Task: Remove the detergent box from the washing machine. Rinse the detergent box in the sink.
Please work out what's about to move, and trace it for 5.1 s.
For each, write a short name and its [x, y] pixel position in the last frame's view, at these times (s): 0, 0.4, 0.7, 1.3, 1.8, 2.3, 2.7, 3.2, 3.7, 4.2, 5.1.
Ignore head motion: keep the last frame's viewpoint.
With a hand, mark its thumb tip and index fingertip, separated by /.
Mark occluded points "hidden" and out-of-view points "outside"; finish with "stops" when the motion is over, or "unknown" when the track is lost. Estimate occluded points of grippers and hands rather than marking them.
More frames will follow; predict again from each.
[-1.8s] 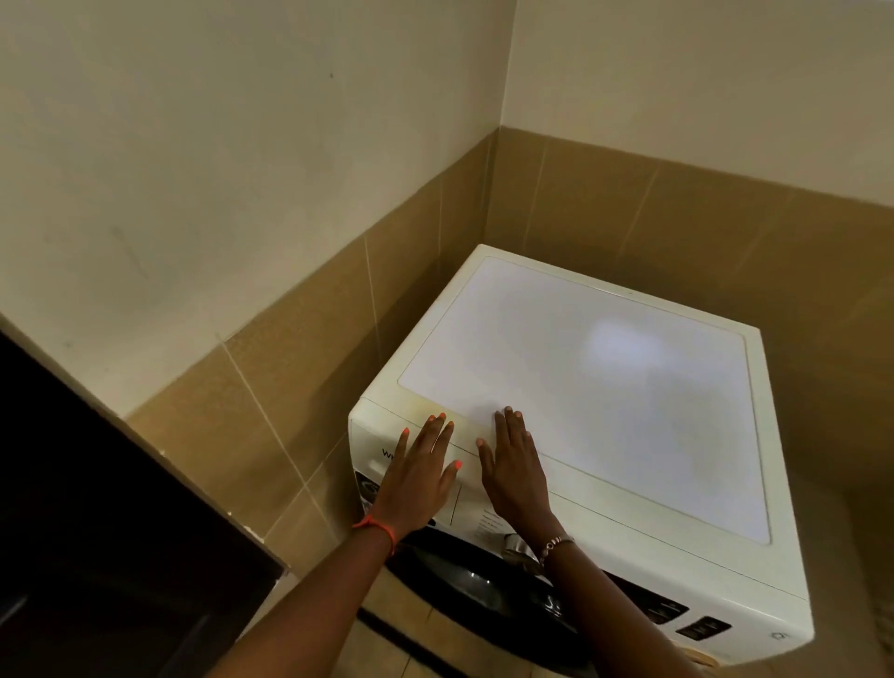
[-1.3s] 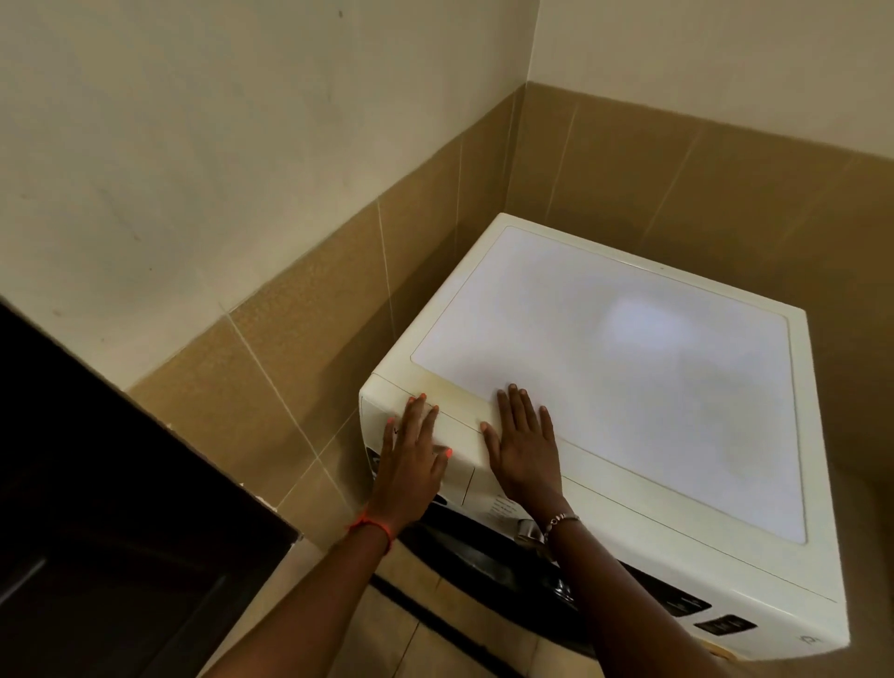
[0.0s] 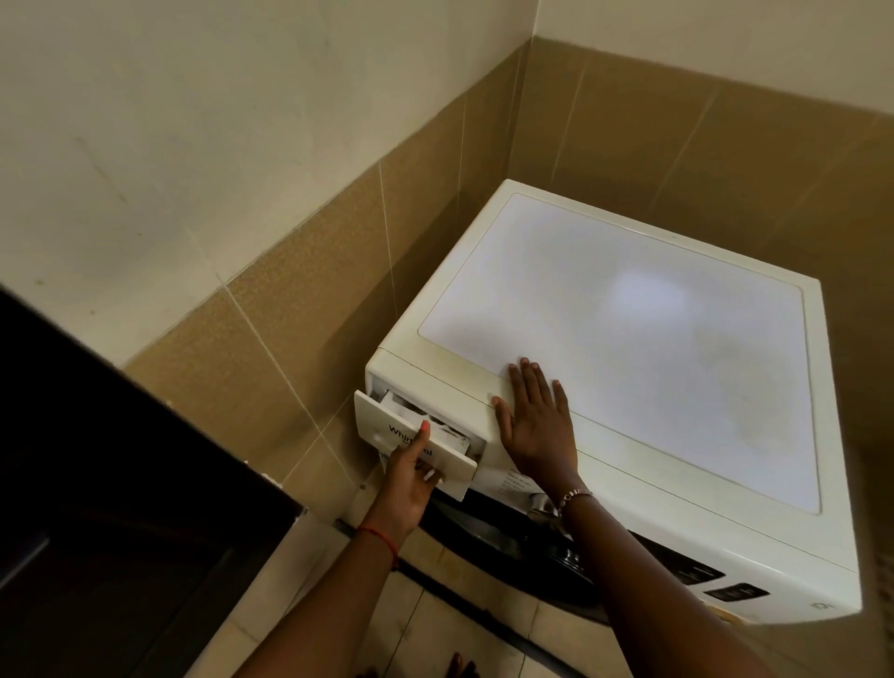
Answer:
white detergent drawer: [419, 435] [406, 454] [402, 462] [391, 472] [391, 473] [394, 474] [396, 475] [374, 507] [324, 545] [378, 492] outside
left hand: [427, 428]/[423, 428] [408, 468]/[410, 462] [398, 484]/[398, 477] [371, 501]/[383, 500] [373, 500]/[384, 502] [376, 504]/[383, 503] [379, 511]/[380, 506] [349, 550]/[353, 561] [252, 604]/[270, 591] [269, 522]/[302, 533] [878, 580]/[796, 544]
right hand: [501, 399]/[517, 362] [499, 400]/[516, 363] [500, 397]/[515, 363] [500, 405]/[516, 372] [443, 498]/[447, 454] [444, 460]/[448, 434] [448, 465]/[454, 435] [430, 499]/[439, 449] [423, 497]/[432, 483] [514, 490]/[514, 479] outside

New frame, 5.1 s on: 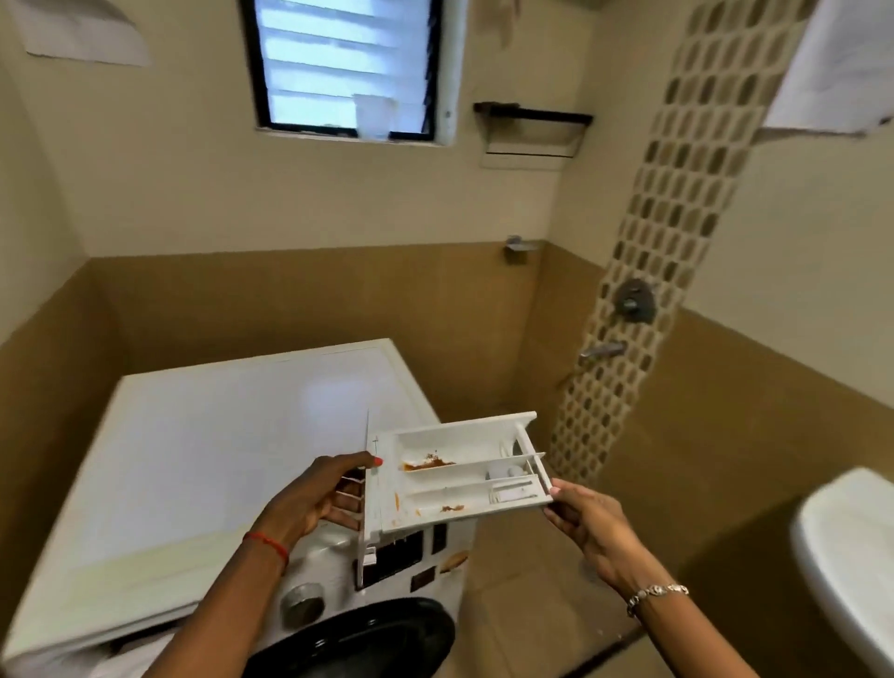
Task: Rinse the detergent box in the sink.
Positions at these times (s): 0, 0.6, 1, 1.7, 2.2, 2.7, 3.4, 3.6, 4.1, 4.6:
white detergent drawer: [451, 472] [788, 518] outside outside outside outside outside stops
left hand: [382, 466]/[380, 480] [708, 471]/[698, 484] [854, 511]/[836, 525] outside outside outside outside outside stops
right hand: [548, 494]/[544, 485] outside outside outside outside outside outside outside outside outside

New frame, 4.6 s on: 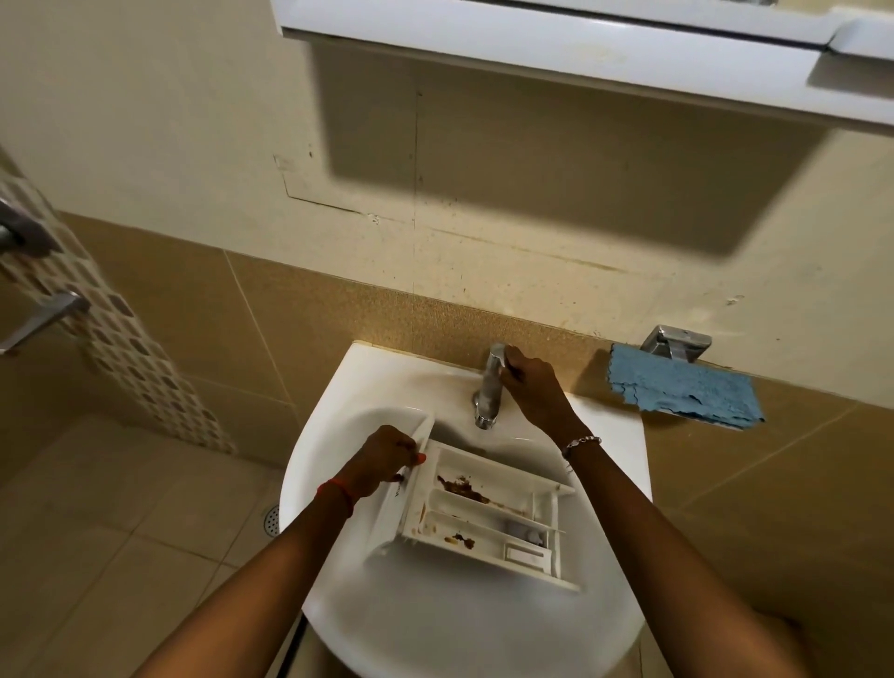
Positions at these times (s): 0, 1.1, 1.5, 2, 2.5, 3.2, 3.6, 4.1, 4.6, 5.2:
right hand: [506, 366]/[504, 356] [471, 437]/[471, 426] [466, 434]/[468, 430] [440, 467]/[425, 485] [477, 435]/[470, 427] [463, 470]/[460, 487] [477, 436]/[467, 431] [489, 459]/[494, 461] [434, 470]/[432, 471] [489, 447]/[477, 457]

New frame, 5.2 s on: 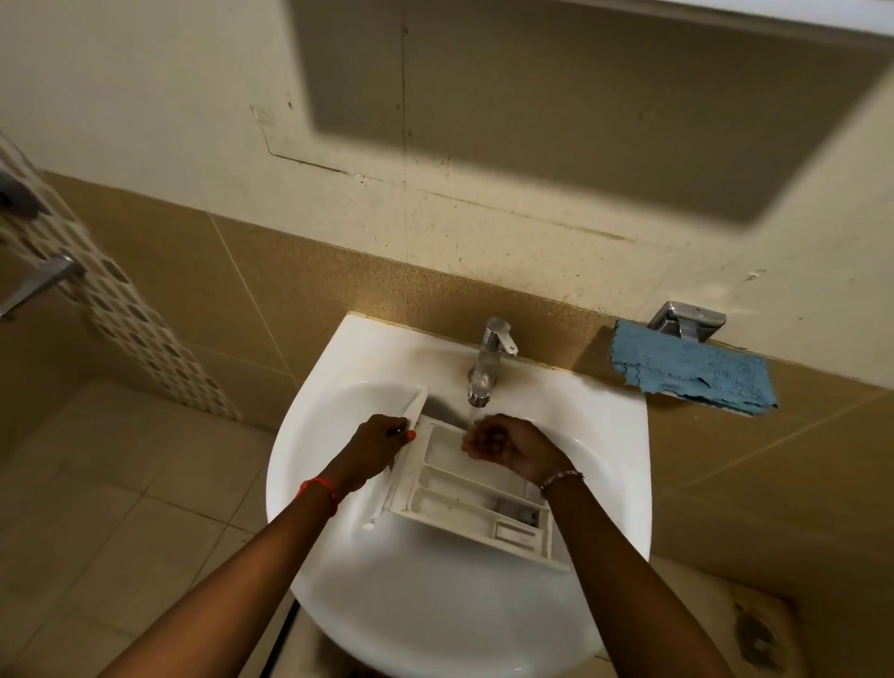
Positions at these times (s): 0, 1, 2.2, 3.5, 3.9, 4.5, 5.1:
right hand: [483, 424]/[470, 435] [484, 508]/[474, 494] [455, 404]/[452, 405] [448, 519]/[443, 518] [478, 404]/[465, 402] [428, 431]/[426, 427] [456, 443]/[444, 457]

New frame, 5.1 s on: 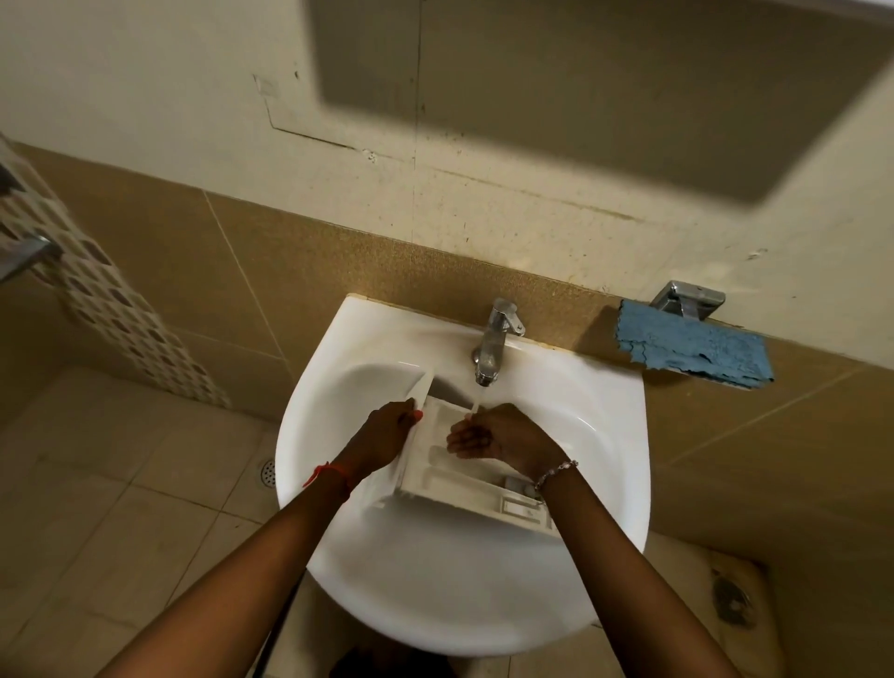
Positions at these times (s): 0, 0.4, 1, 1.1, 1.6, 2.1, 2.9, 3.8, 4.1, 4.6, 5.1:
left hand: [416, 411]/[417, 416] [417, 413]/[417, 415] [417, 411]/[418, 415] [419, 408]/[422, 415] [419, 425]/[418, 415] [411, 391]/[419, 399] [407, 412]/[411, 417] stops
right hand: [463, 422]/[452, 435] [486, 396]/[478, 390] [530, 455]/[527, 471] [549, 449]/[549, 454] [563, 471]/[569, 468] [574, 474]/[576, 459] [487, 396]/[472, 386] [463, 391]/[448, 402] [503, 392]/[490, 401] [476, 387]/[473, 378] [534, 408]/[537, 417]

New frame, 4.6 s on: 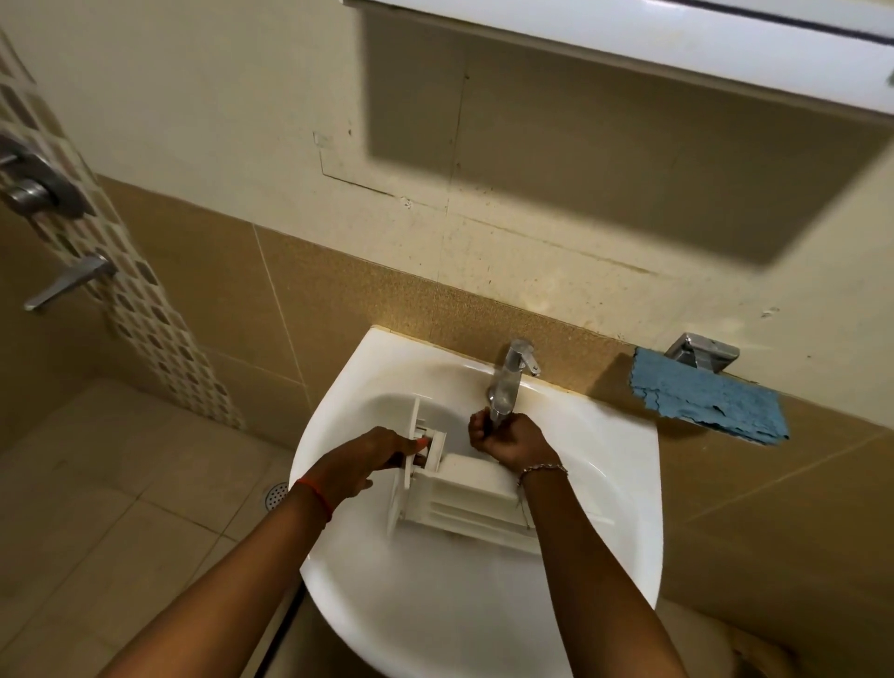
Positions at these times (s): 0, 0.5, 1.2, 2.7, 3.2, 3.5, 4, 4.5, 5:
white detergent drawer: [478, 496] [487, 498] [495, 494] [466, 534] stops
left hand: [421, 439]/[420, 452] [421, 443]/[420, 454] [408, 402]/[411, 441] [404, 476]/[405, 482] [408, 455]/[405, 469] [410, 456]/[410, 474] [410, 455]/[410, 473] stops
right hand: [489, 424]/[487, 414] [546, 448]/[548, 458] [576, 514]/[583, 501] [479, 434]/[488, 421] [443, 454]/[431, 472] [505, 441]/[489, 438] [466, 466]/[460, 472] [526, 455]/[518, 473] [470, 437]/[466, 436]

